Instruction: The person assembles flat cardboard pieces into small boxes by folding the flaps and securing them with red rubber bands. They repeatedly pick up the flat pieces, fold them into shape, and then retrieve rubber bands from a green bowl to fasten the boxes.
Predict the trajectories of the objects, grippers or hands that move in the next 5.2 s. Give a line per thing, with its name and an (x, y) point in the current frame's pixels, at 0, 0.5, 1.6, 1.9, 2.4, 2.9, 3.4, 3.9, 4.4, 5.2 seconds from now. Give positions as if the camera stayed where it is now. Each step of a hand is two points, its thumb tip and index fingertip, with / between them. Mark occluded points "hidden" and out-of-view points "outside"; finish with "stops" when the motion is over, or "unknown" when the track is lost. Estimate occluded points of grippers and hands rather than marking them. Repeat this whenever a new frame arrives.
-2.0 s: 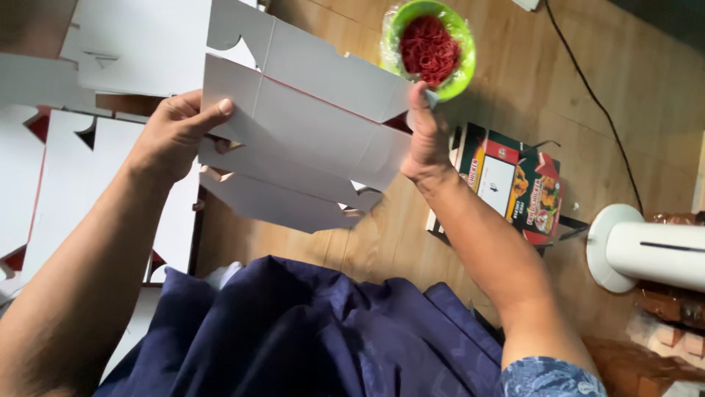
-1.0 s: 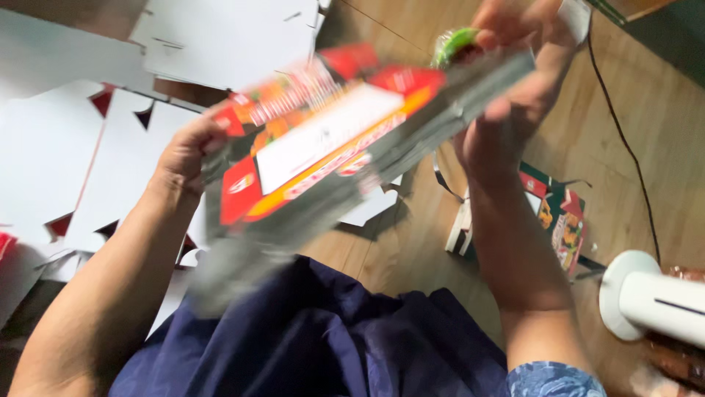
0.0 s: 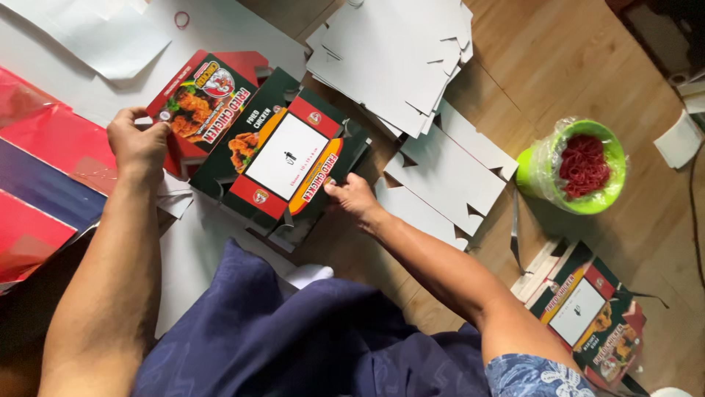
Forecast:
stack of flat fried chicken box blanks: (260, 140) (262, 151) (263, 151) (256, 149) (258, 150) (259, 149) (260, 151) (336, 169) stops
stack of flat fried chicken box blanks: (589, 320) (589, 320) (589, 320) (589, 320) (589, 320) (589, 320) (589, 320) (589, 320) (589, 320) (578, 307)
left hand: (165, 125)/(153, 113) (168, 131)/(151, 118) (317, 225)/(309, 182) (308, 204)/(287, 163) (246, 161)/(195, 139) (241, 152)/(184, 138) (261, 110)/(227, 74) (332, 262)/(349, 242) (445, 223)/(470, 198) (507, 306)/(495, 312)
right hand: (326, 185)/(328, 179) (321, 198)/(327, 199) (346, 148)/(367, 124) (314, 182)/(326, 142) (317, 185)/(327, 145) (318, 187)/(328, 146) (317, 187)/(332, 142) (374, 177)/(379, 143) (472, 209)/(477, 203) (548, 337)/(561, 348)

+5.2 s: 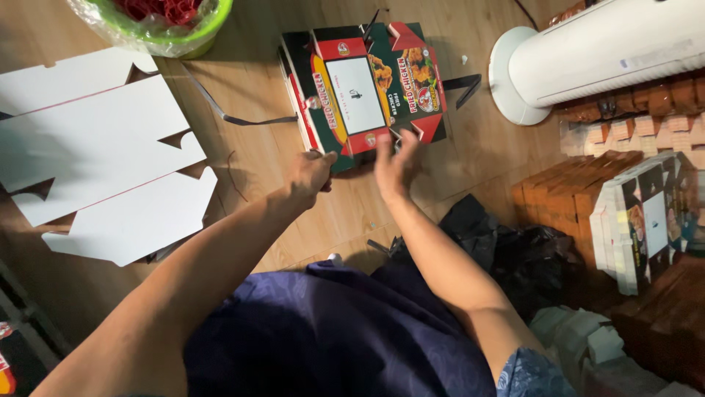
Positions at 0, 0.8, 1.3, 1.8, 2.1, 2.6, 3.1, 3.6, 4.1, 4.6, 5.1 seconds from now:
stack of flat fried chicken box blanks: (372, 93) (332, 67) (38, 141) outside outside outside (4, 118) (6, 123) (9, 124) (10, 126) (2, 128)
left hand: (334, 153)/(332, 167) (309, 161)/(293, 186) outside (55, 118)/(58, 117) (83, 126)/(64, 97) (91, 132)/(79, 95) (103, 135)/(94, 103) (92, 137)/(88, 106) stops
right hand: (382, 139)/(402, 132) (384, 104)/(366, 83) (144, 114)/(138, 107) (83, 139)/(70, 140) (118, 129)/(115, 138) (125, 149)/(100, 151) (143, 160)/(129, 135) (146, 146)/(128, 138) (150, 162)/(138, 139) (150, 162)/(134, 137) (138, 171)/(130, 149)

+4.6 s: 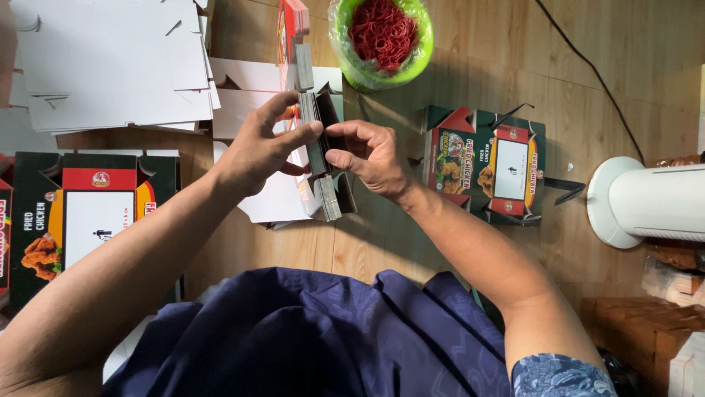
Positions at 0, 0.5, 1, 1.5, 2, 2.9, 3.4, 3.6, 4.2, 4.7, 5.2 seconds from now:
right hand: (332, 156)/(326, 133) (325, 159)/(322, 140) (326, 165)/(321, 146) (325, 163)/(324, 144) (322, 168)/(323, 148) (332, 153)/(325, 145) (329, 159)/(326, 146) (341, 150)/(326, 143) (324, 168)/(324, 146) (327, 166)/(325, 145) (330, 164)/(326, 146)

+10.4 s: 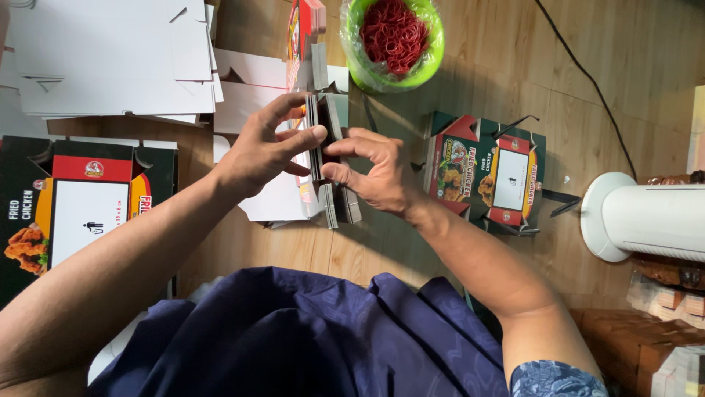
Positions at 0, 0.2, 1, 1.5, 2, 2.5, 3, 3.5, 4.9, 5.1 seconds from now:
right hand: (326, 172)/(329, 153) (328, 171)/(329, 151) (326, 171)/(330, 150) (328, 174)/(331, 150) (326, 174)/(331, 150) (329, 172)/(330, 149) (325, 173)/(331, 147) (329, 171)/(332, 150) (327, 168)/(331, 147) (340, 162)/(333, 135)

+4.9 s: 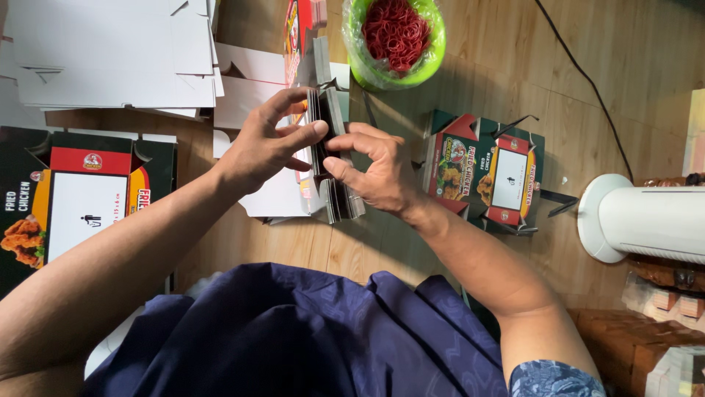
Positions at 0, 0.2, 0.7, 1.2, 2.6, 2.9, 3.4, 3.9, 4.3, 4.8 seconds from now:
right hand: (329, 164)/(332, 143) (342, 158)/(335, 131) (323, 167)/(329, 146) (327, 165)/(330, 147) (319, 169)/(327, 150) (322, 168)/(329, 147) (325, 168)/(330, 147) (343, 159)/(335, 133) (322, 166)/(327, 148) (326, 166)/(328, 149)

